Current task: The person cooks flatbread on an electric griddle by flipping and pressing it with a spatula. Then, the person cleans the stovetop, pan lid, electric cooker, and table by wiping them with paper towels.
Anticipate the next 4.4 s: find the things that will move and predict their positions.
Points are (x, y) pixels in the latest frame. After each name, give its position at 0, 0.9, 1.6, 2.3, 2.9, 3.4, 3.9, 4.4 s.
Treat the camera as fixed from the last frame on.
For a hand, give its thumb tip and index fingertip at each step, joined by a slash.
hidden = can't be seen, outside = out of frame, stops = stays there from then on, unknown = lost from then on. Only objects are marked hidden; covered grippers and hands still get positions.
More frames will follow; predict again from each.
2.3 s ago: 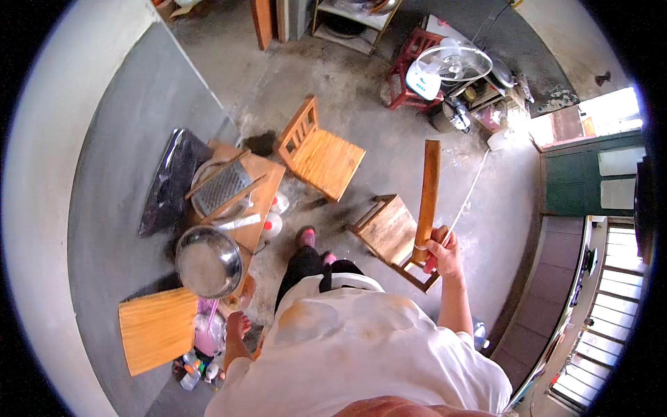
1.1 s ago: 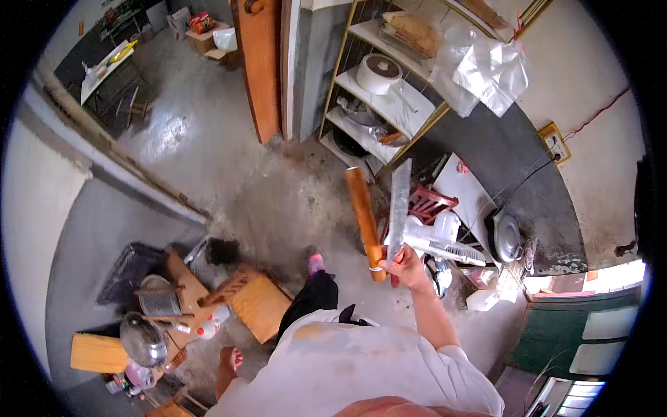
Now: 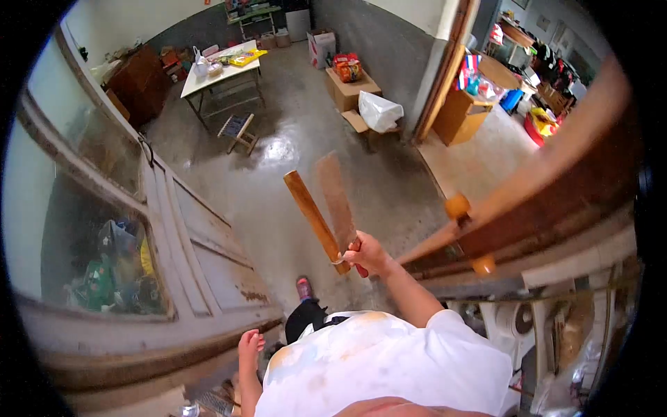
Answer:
wooden rolling pin: (316, 222) (411, 96) (504, 110) (548, 114) (559, 116) (556, 104) (546, 85) (532, 68)
cleaver with red handle: (338, 206) (429, 96) (519, 114) (557, 119) (567, 120) (564, 107) (552, 87) (537, 71)
left hand: (258, 331)/(260, 329) (261, 210)/(263, 214) (439, 91)/(437, 94) (511, 98)/(511, 101) (529, 98)/(529, 100) (529, 87)/(530, 89) (524, 73)/(523, 74) (505, 56)/(504, 58)
right hand: (345, 253)/(348, 246) (413, 114)/(412, 112) (497, 118)/(500, 120) (543, 116)/(546, 120) (559, 120)/(559, 122) (557, 107)/(557, 108) (547, 89)/(547, 90) (535, 72)/(535, 73)

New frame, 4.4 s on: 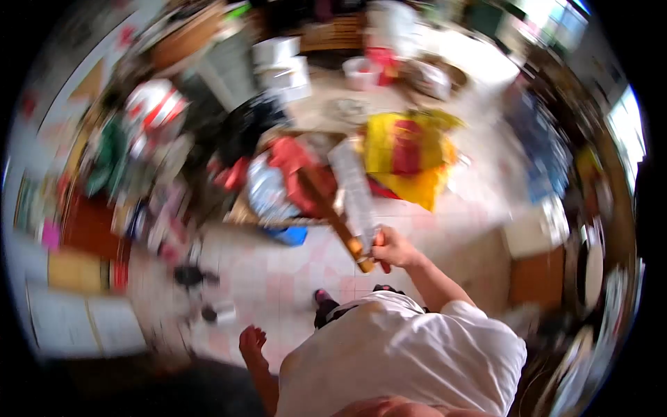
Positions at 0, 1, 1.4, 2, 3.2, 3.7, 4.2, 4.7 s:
wooden rolling pin: (333, 219) (556, 316) (555, 348) (570, 402) hidden hidden hidden hidden
cleaver with red handle: (355, 196) (566, 326) (557, 364) hidden hidden hidden hidden hidden
left hand: (249, 330)/(252, 326) (450, 235)/(450, 236) (511, 247)/(510, 250) (565, 350)/(565, 351) (580, 375)/(581, 375) (575, 391)/(576, 391) (571, 397)/(573, 397) unknown
right hand: (371, 253)/(369, 247) (513, 337)/(516, 336) (511, 360)/(513, 361) (536, 411)/(538, 410) unknown

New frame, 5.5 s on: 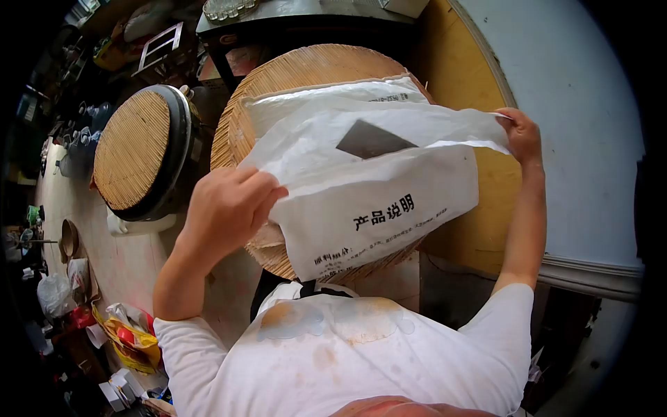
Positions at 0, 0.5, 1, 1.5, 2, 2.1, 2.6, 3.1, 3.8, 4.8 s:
white woven sack with printed text: (365, 188) (362, 158) (346, 154) (350, 157) (326, 158) (340, 153) stops
left hand: (276, 195)/(264, 193) (249, 90)/(233, 90) (259, 95)/(252, 90) (272, 97)/(263, 68) (218, 106)/(216, 95) (188, 125)/(194, 123) (234, 206)/(239, 199) (433, 312)/(434, 305) (488, 369)/(485, 368) outside
right hand: (500, 115)/(499, 112) (515, 96)/(517, 94) (468, 191)/(474, 171) (375, 304)/(377, 296) (353, 280)/(357, 270) (350, 283)/(354, 273) (370, 311)/(371, 304) (408, 382)/(409, 377) outside outside

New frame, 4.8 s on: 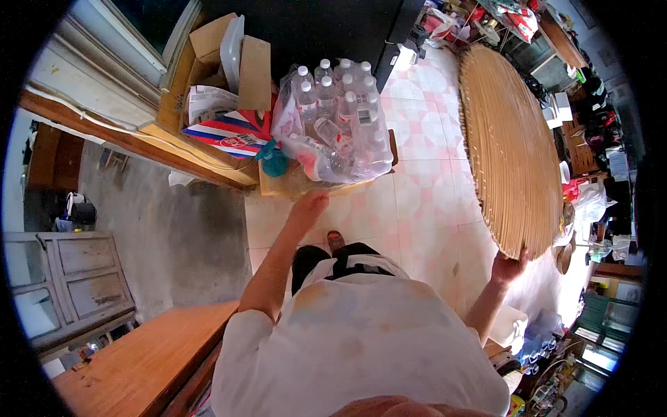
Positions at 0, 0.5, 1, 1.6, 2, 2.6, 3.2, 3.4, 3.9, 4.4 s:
round woven reed tray: (511, 151) (510, 198) (494, 177) (413, 127) (467, 191) (489, 361) outside outside stops
left hand: (327, 204)/(326, 200) (332, 168)/(332, 151) (327, 181)/(322, 179) (295, 207)/(292, 196) (309, 214)/(316, 211) (469, 190)/(463, 219) (493, 310)/(477, 323) (488, 299)/(472, 312) (439, 266)/(422, 275) (300, 345)/(295, 336)
right hand: (526, 252)/(524, 236) (513, 286)/(511, 276) (511, 273)/(510, 256) (486, 224)/(484, 200) (475, 272)/(473, 259) (419, 407)/(418, 401) outside outside (264, 379)/(267, 378) (137, 300)/(143, 305)

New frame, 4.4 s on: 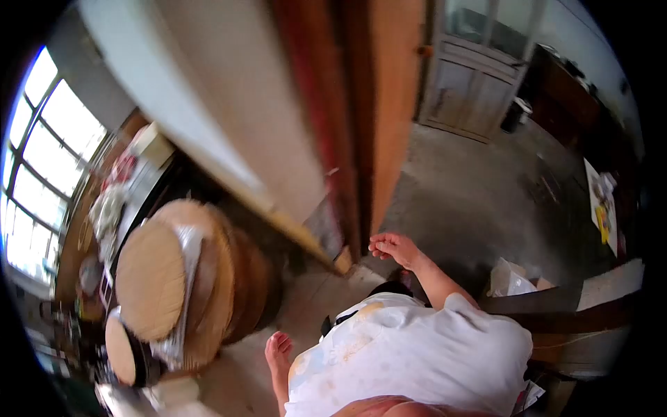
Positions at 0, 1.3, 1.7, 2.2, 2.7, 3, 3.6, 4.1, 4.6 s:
left hand: (272, 337)/(280, 334) (412, 140)/(409, 146) (442, 159)/(443, 166) (444, 128)/(448, 134) (401, 98)/(406, 102) (348, 95)/(350, 100) (295, 58)/(294, 62) (269, 70)/(269, 72) (270, 47)/(269, 49)
right hand: (378, 244)/(372, 242) (491, 102)/(489, 103) (458, 63)/(455, 64) (403, 46)/(400, 47) (359, 34)/(356, 36) (347, 36)/(345, 37) (320, 29)/(319, 30) (297, 29)/(296, 30) (306, 24)/(306, 25)

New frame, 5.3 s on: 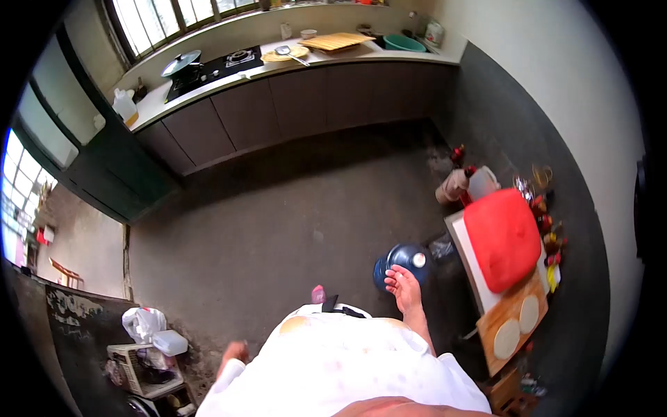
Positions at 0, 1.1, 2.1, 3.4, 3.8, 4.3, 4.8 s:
metal spatula: (291, 54) (291, 54) (198, 75) (94, 348) (101, 362) (107, 363) (115, 382)
left hand: (247, 338)/(248, 347) (227, 173)/(231, 175) (268, 245)/(275, 244) (178, 408)/(184, 408) (140, 408)/(143, 411) (144, 407)/(146, 407) outside
right hand: (399, 273)/(394, 268) (308, 75)/(316, 75) (214, 87)/(215, 92) (101, 338)/(107, 339) (103, 356)/(108, 356) (109, 365)/(114, 367) (112, 378)/(116, 377)

